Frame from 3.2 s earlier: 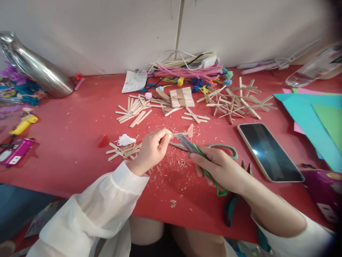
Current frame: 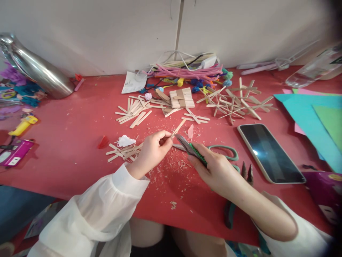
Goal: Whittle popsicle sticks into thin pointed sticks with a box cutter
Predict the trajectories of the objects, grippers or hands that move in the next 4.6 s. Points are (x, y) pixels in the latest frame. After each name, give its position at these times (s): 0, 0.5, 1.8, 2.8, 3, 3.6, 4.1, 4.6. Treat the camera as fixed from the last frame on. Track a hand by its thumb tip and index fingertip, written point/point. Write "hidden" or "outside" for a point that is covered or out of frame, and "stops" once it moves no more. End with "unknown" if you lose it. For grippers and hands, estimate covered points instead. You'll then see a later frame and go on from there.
green box cutter: (195, 152) (193, 153) (189, 151) (201, 147) (198, 149) stops
left hand: (171, 139)/(173, 140) (171, 142)/(171, 148) (170, 143)/(169, 147) (166, 136)/(167, 144) (166, 137)/(167, 144) (166, 135)/(167, 143) (166, 137)/(168, 143) (169, 137)/(170, 142)
right hand: (191, 155)/(187, 150) (193, 157)/(189, 150) (196, 157)/(190, 145) (193, 151)/(191, 143) (190, 151)/(189, 141) (190, 153)/(185, 136) stops

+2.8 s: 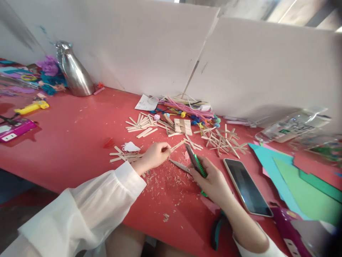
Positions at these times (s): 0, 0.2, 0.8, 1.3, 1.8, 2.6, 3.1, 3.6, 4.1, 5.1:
green box cutter: (198, 166) (195, 167) (193, 168) (193, 169) (193, 168) (194, 172) (196, 169) (195, 170) (194, 170) (189, 170)
left hand: (170, 150)/(170, 157) (171, 151)/(170, 157) (171, 149)/(170, 156) (172, 150)/(172, 157) (173, 151)/(172, 157) (174, 151)/(175, 156) (175, 151)/(174, 156) (176, 151)/(176, 156) (178, 153)/(176, 159) (175, 156)/(173, 163)
right hand: (191, 167)/(190, 162) (189, 166)/(188, 160) (189, 168)/(185, 155) (189, 169)/(187, 155) (190, 172)/(186, 157) (189, 170)/(186, 158) (192, 171)/(188, 157) (190, 172)/(187, 157) (191, 173)/(187, 158) (193, 176)/(185, 159)

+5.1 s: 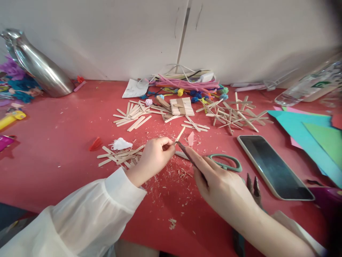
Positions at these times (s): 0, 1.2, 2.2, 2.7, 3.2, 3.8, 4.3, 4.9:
green box cutter: (193, 161) (196, 163) (209, 150) (202, 156) (209, 151) (199, 158) (201, 157) (208, 147)
wooden popsicle stick: (179, 136) (177, 137) (181, 153) (180, 144) (189, 158) (175, 137) (176, 138) (178, 140)
left hand: (174, 146)/(171, 156) (173, 145)/(171, 154) (179, 151)/(176, 154) (189, 152)/(184, 162) (190, 167)/(179, 179) (173, 141)/(171, 151) (170, 141)/(177, 137) (172, 143)/(170, 149)
right hand: (199, 168)/(186, 148) (191, 167)/(185, 148) (196, 151)/(203, 157) (188, 160)/(196, 163) (194, 155)/(200, 156) (198, 165)/(191, 146) (203, 160)/(193, 143) (201, 150)/(200, 136)

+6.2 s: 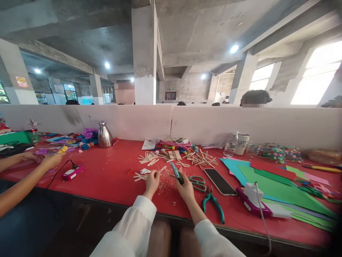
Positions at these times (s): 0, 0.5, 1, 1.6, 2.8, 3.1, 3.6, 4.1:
green box cutter: (178, 175) (170, 180) (170, 179) (174, 176) (171, 174) stops
right hand: (173, 178)/(175, 173) (168, 183)/(168, 176) (170, 183)/(170, 177) (174, 179)/(173, 173) (174, 181)/(174, 176) (174, 182)/(174, 177) unknown

